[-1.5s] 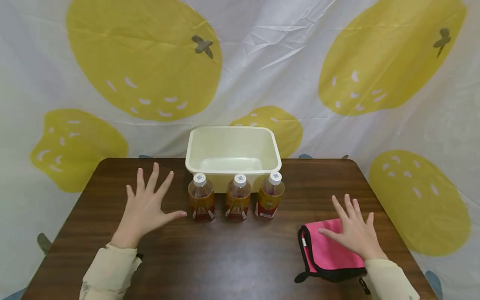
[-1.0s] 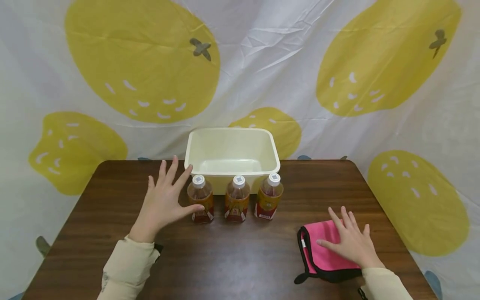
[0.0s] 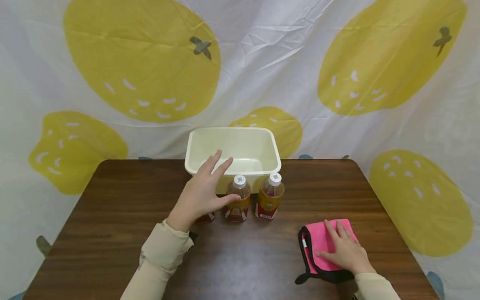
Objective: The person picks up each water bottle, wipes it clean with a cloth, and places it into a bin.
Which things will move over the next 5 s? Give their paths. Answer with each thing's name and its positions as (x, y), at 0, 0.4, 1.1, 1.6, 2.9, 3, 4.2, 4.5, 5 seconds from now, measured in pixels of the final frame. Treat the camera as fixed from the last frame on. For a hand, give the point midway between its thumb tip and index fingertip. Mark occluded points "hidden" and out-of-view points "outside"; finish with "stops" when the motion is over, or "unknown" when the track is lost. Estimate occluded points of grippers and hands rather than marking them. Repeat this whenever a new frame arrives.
pink cloth with black trim: (329, 250) (329, 250) (329, 250) (329, 250) (330, 251) (329, 251) (325, 250) (319, 228) (302, 210)
left hand: (239, 176) (258, 175) (275, 184) (274, 184) (276, 187) stops
right hand: (318, 232) (318, 234) (322, 235) (321, 236) (320, 239) (319, 239) (324, 236) (323, 221) (306, 205)

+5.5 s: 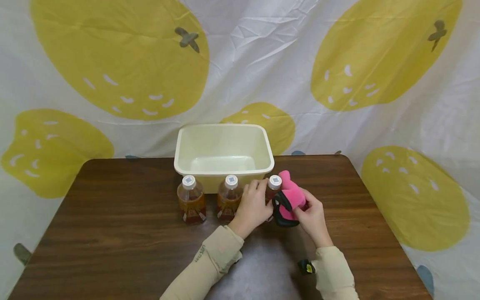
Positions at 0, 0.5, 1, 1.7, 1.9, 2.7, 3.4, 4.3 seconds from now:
pink cloth with black trim: (289, 201) (288, 200) (287, 201) (284, 211) (281, 222) (287, 204) (280, 222) (285, 203)
right hand: (290, 194) (288, 193) (288, 197) (289, 211) (286, 216) (289, 197) (286, 216) (287, 198)

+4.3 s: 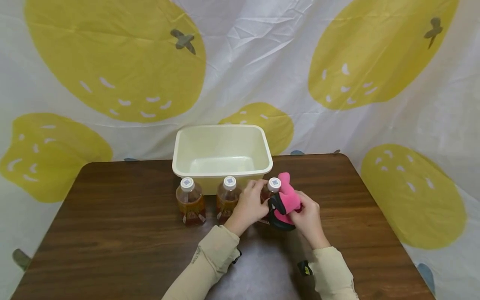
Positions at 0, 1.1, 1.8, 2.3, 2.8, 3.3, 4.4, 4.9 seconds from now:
pink cloth with black trim: (284, 203) (280, 225) (294, 210) (289, 205) stops
left hand: (269, 189) (279, 190) (275, 190) stops
right hand: (287, 198) (286, 218) (300, 208) (292, 198) (290, 199) (293, 204) stops

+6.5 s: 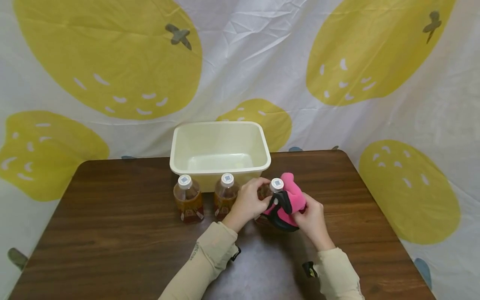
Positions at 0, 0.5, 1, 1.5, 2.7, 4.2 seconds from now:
pink cloth with black trim: (287, 204) (282, 224) (282, 219) (291, 209) (285, 203) (285, 203)
right hand: (291, 201) (287, 217) (288, 212) (294, 205) (289, 199) (287, 197)

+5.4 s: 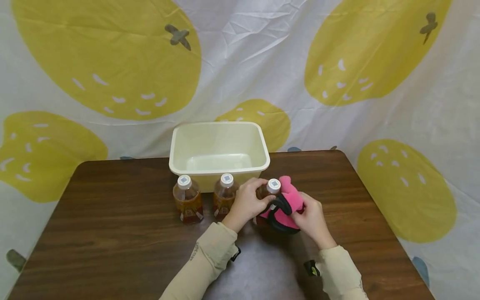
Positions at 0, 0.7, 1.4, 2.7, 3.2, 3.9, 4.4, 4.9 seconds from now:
pink cloth with black trim: (284, 207) (284, 210) (279, 227) (286, 198) (285, 199) (285, 210) (281, 225) (285, 202)
right hand: (287, 200) (289, 205) (284, 217) (286, 191) (287, 194) (289, 207) (285, 215) (287, 195)

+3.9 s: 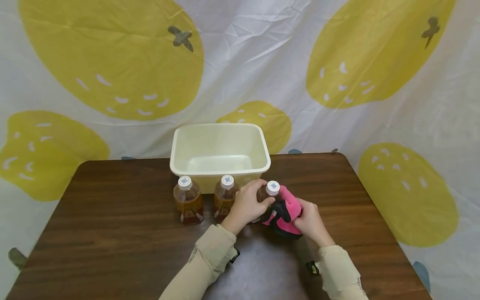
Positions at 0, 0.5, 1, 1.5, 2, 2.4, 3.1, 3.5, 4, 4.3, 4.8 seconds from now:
pink cloth with black trim: (286, 212) (281, 227) (285, 204) (286, 208) (281, 228) (287, 205) (286, 209) (281, 228) (287, 209) (287, 205) (314, 212)
right hand: (289, 209) (285, 217) (287, 197) (291, 205) (284, 218) (288, 199) (291, 206) (284, 219) (289, 206) (288, 200) (313, 205)

